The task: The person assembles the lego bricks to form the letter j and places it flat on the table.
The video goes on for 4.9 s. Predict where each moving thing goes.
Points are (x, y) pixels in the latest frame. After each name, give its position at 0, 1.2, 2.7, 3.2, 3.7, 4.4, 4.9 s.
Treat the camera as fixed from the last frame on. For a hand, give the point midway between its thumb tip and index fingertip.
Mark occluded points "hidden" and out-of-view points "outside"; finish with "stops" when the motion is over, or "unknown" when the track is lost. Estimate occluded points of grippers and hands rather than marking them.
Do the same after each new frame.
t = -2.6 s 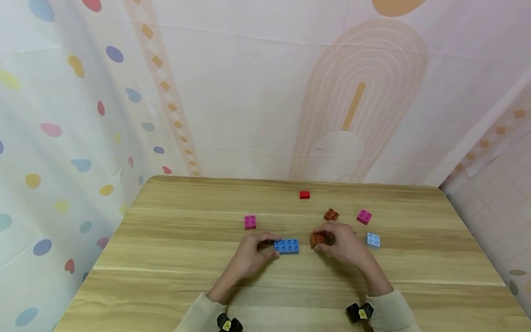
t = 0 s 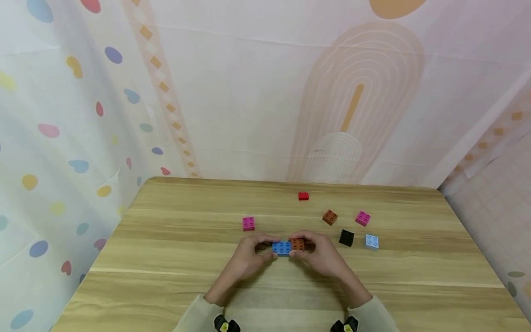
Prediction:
magenta square lego brick: (248, 223) (248, 223) (248, 223) (250, 226) (253, 232) (263, 238) (269, 241)
left hand: (266, 247) (257, 230) (239, 222) (241, 226) (245, 230) (255, 238) (260, 240)

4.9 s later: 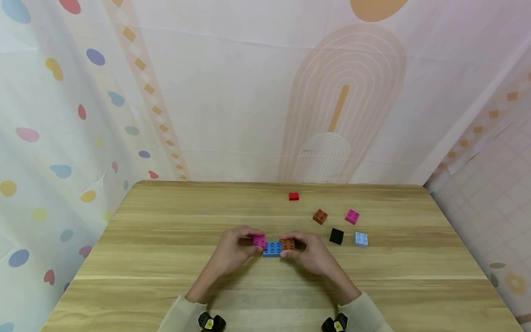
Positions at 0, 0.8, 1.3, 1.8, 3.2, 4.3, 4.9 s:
left hand: (251, 242) (254, 246) (254, 247) (253, 248) (265, 249) stops
right hand: (268, 244) (268, 245) (268, 244) (268, 245) (266, 245) (272, 243) (282, 234)

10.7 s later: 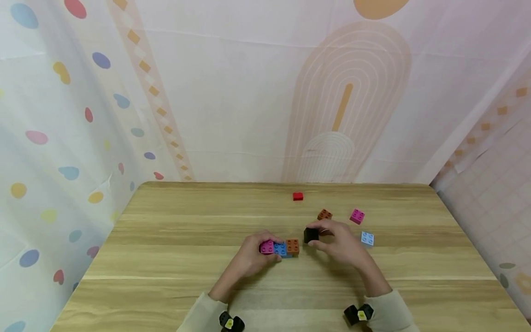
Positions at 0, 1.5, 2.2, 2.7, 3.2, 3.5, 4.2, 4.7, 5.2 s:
black square lego brick: (311, 235) (294, 242) (293, 243) (292, 244) (290, 246) (289, 245) (289, 247) (289, 247) hidden
right hand: (295, 234) (277, 241) (276, 243) (276, 244) (274, 245) (273, 246) (287, 237) (311, 225) unknown

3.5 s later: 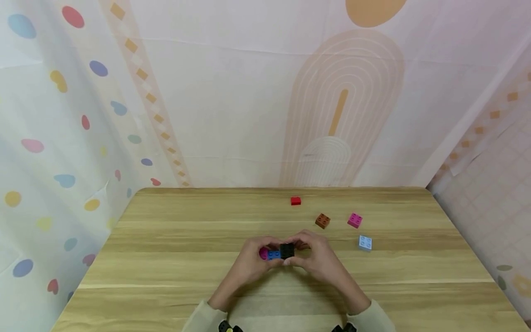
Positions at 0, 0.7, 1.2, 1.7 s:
right hand: (271, 251) (285, 242) (309, 229) unknown

